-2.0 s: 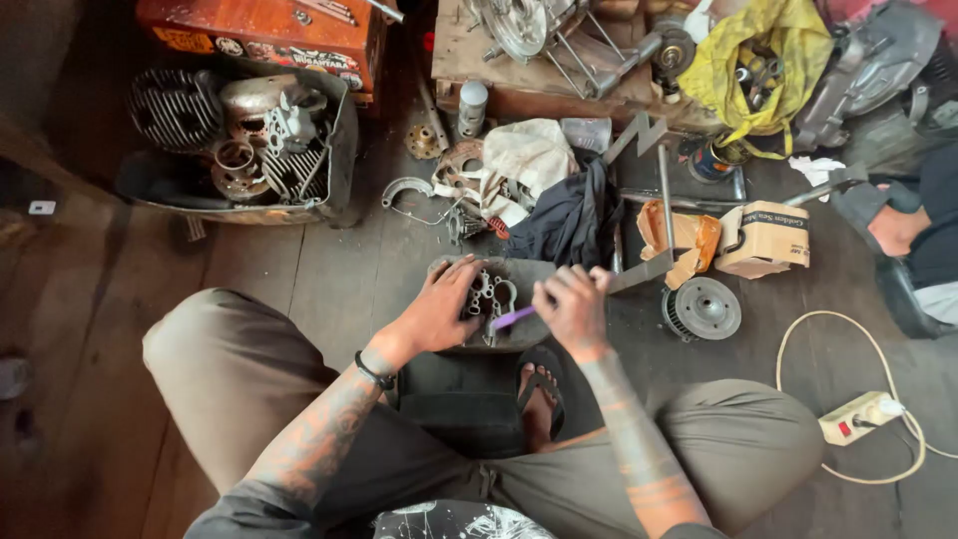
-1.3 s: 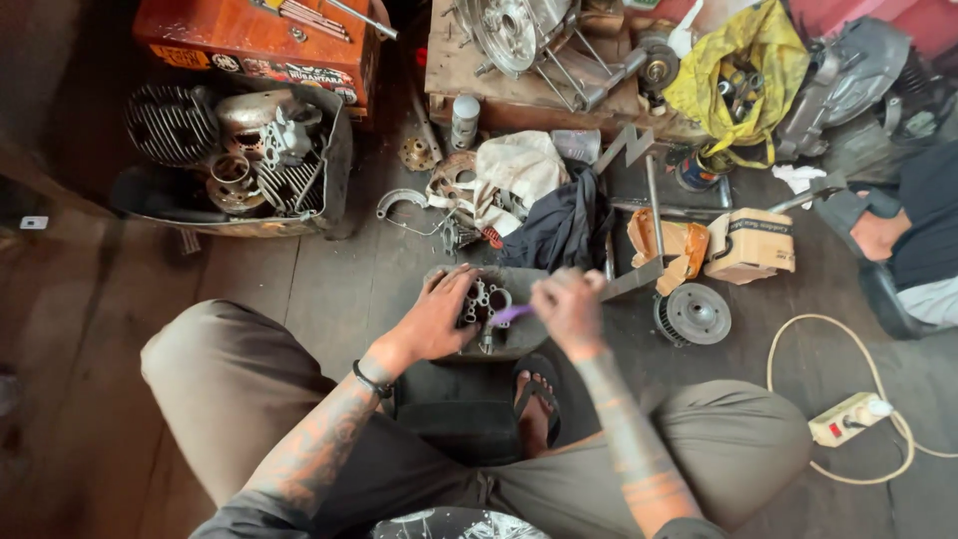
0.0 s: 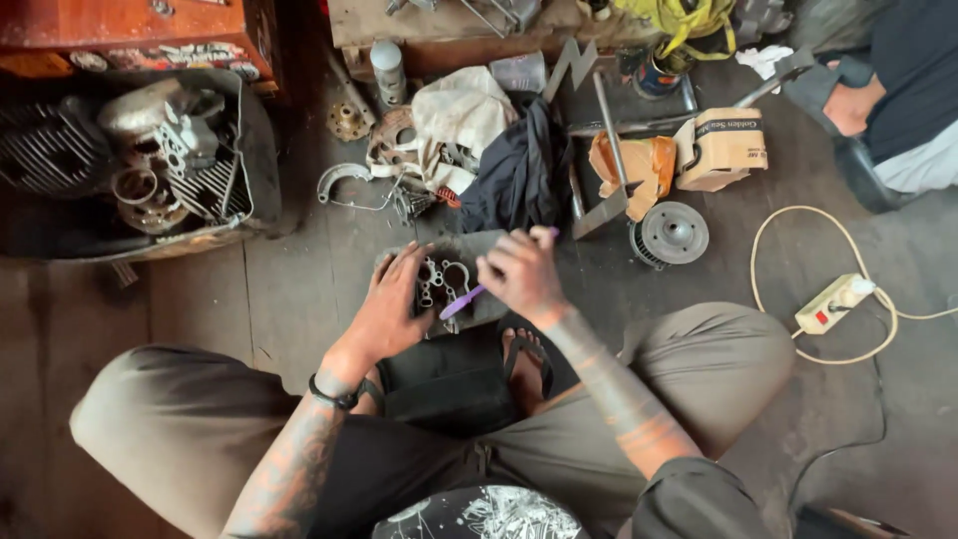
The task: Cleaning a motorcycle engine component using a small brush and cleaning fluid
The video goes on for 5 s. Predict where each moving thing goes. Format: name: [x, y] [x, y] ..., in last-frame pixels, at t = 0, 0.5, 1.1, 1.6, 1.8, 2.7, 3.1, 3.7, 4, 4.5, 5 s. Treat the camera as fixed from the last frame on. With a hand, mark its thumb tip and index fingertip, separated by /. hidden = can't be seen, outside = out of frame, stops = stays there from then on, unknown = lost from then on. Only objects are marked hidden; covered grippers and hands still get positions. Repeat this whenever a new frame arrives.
purple toothbrush: [491, 283] [521, 239] [506, 263] [525, 255] [520, 252] [501, 280] [516, 261] [533, 240] [563, 219] [615, 249] [520, 273]
left hand: [435, 316]/[431, 249] [437, 311]/[430, 247] [441, 313]/[432, 248] [442, 315]/[433, 251] [441, 314]/[433, 251] [440, 314]/[431, 254] [445, 316]/[435, 260] [448, 323]/[426, 241] [432, 316]/[395, 222] [411, 326]/[287, 249] [460, 331]/[422, 236]
right hand: [479, 256]/[491, 270] [526, 214]/[534, 230] [513, 243]/[513, 255] [532, 226]/[537, 248] [522, 228]/[528, 248] [496, 247]/[509, 265] [520, 235]/[522, 254] [537, 241]/[541, 247] [574, 230]/[572, 237] [631, 239]/[596, 248] [518, 281]/[517, 275]

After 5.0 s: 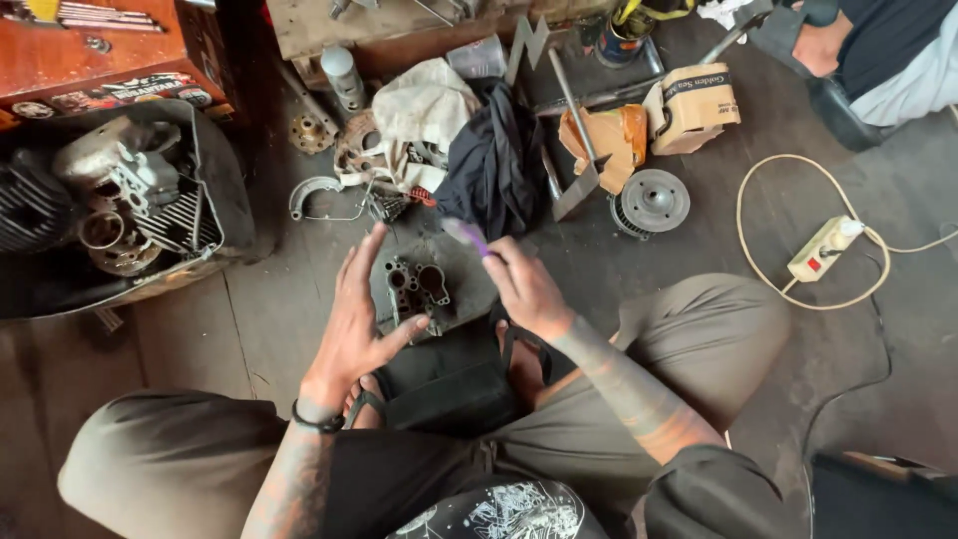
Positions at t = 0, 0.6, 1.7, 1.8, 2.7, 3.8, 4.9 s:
purple toothbrush: [488, 255] [457, 318] [469, 340] [480, 358] [522, 350] [507, 337] [475, 281]
left hand: [430, 323]/[375, 232] [420, 321]/[401, 256] [417, 327]/[396, 262] [417, 328]/[395, 264] [415, 330]/[395, 265] [421, 335]/[388, 270] [418, 324]/[394, 254]
right hand: [486, 263]/[485, 257] [462, 325]/[465, 316] [457, 336]/[457, 335] [472, 365]/[478, 367] [510, 358]/[512, 358] [500, 339]/[503, 336] [474, 288]/[470, 282]

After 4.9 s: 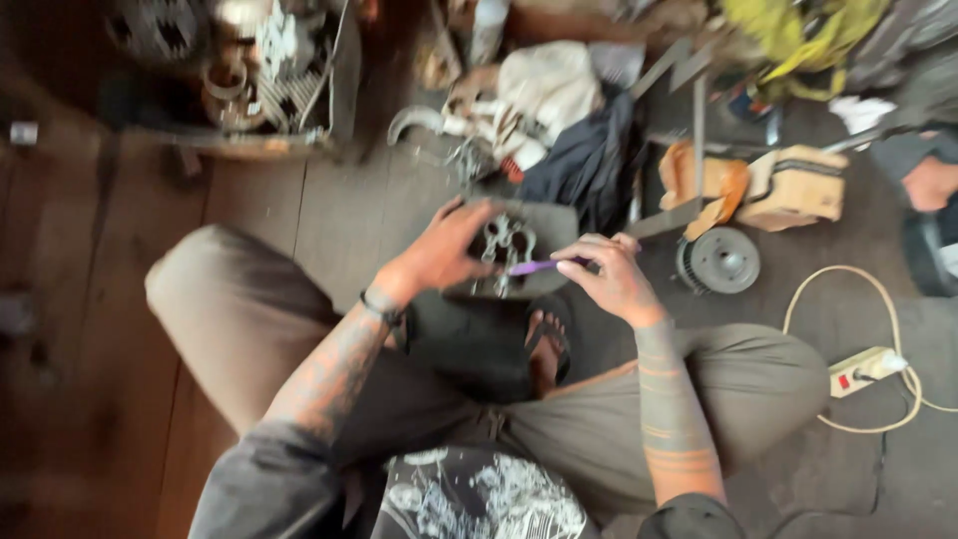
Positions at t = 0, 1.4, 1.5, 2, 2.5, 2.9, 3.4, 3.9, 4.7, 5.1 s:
purple toothbrush: [563, 264] [562, 241] [611, 205] [571, 243] [537, 260] [603, 306] [558, 299] [530, 274] [557, 283] [564, 294]
right hand: [559, 269]/[557, 263] [563, 241]/[561, 240] [610, 210]/[612, 207] [565, 248]/[567, 243] [540, 273]/[538, 259] [595, 303]/[595, 291] [550, 294]/[548, 254] [521, 272]/[528, 226] [545, 279]/[525, 236] [554, 286]/[550, 231]

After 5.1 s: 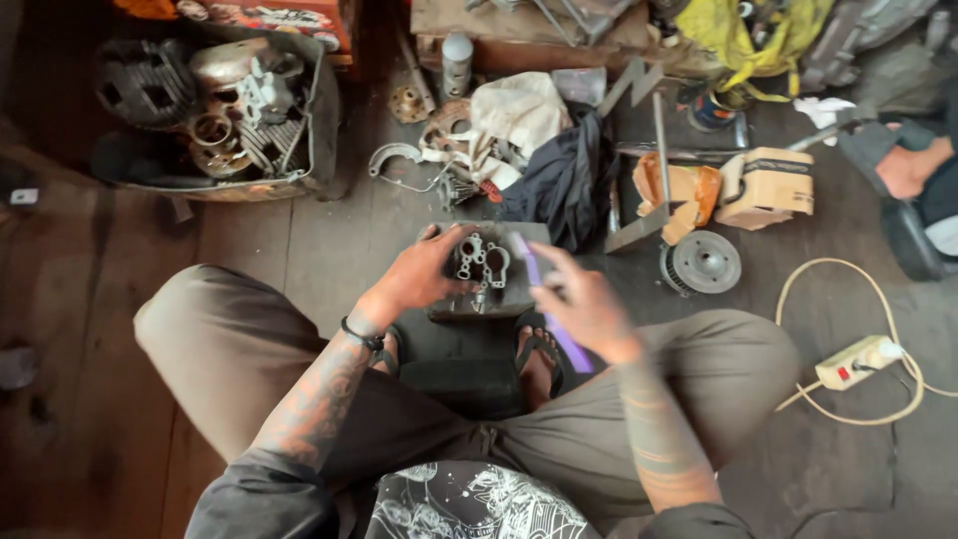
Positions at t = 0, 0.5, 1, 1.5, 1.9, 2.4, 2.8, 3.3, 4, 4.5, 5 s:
purple toothbrush: [548, 302] [559, 326] [534, 321] [532, 292] [578, 297] [553, 275] [565, 251] [574, 247] [575, 247] [573, 250] [596, 226]
right hand: [538, 295]/[529, 243] [549, 326]/[524, 282] [525, 318]/[504, 271] [526, 295]/[512, 246] [575, 299]/[553, 271] [541, 285]/[526, 282] [557, 257]/[545, 254] [570, 255]/[558, 249] [563, 250]/[561, 250] [564, 252]/[563, 252] [583, 223]/[583, 226]

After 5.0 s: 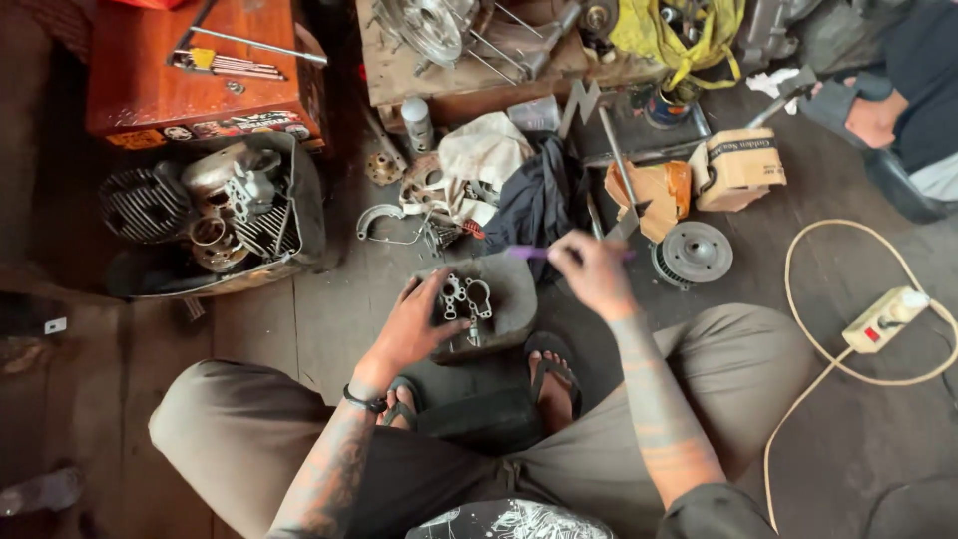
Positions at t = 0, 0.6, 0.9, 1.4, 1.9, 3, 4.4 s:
purple toothbrush: [566, 255] [572, 257] [544, 268] [545, 262] [510, 294] [531, 343] [570, 260]
right hand: [553, 254]/[554, 256] [557, 257]/[560, 258] [537, 269]/[534, 269] [538, 266]/[535, 266] [507, 298]/[501, 284] [532, 351]/[511, 328] [556, 265]/[549, 262]

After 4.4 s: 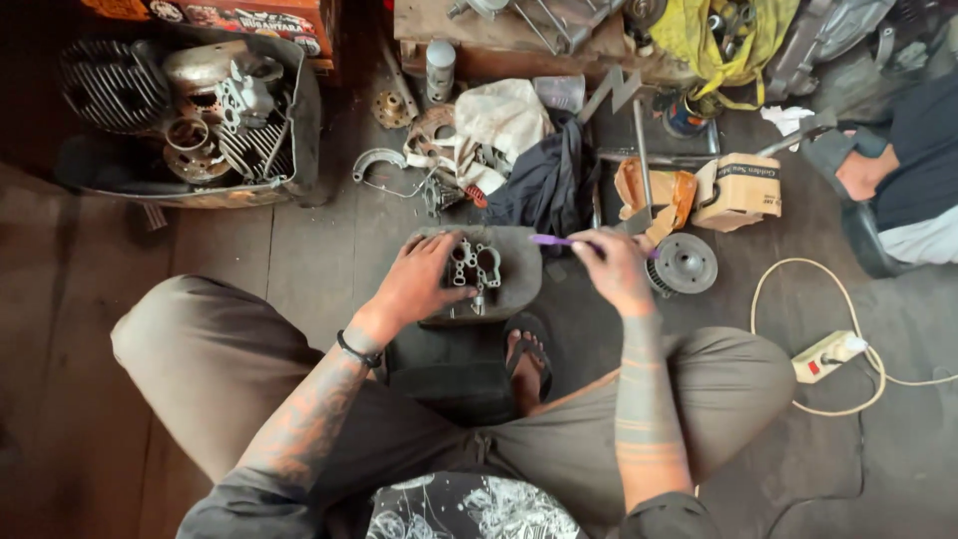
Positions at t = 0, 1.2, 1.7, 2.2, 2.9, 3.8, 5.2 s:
purple toothbrush: [590, 246] [547, 269] [598, 240] [552, 277] [571, 254] [545, 265] [565, 258]
right hand: [575, 248]/[568, 244] [532, 274]/[524, 269] [588, 241]/[580, 237] [536, 278]/[530, 275] [559, 259]/[557, 257] [528, 266]/[526, 266] [548, 257]/[551, 259]

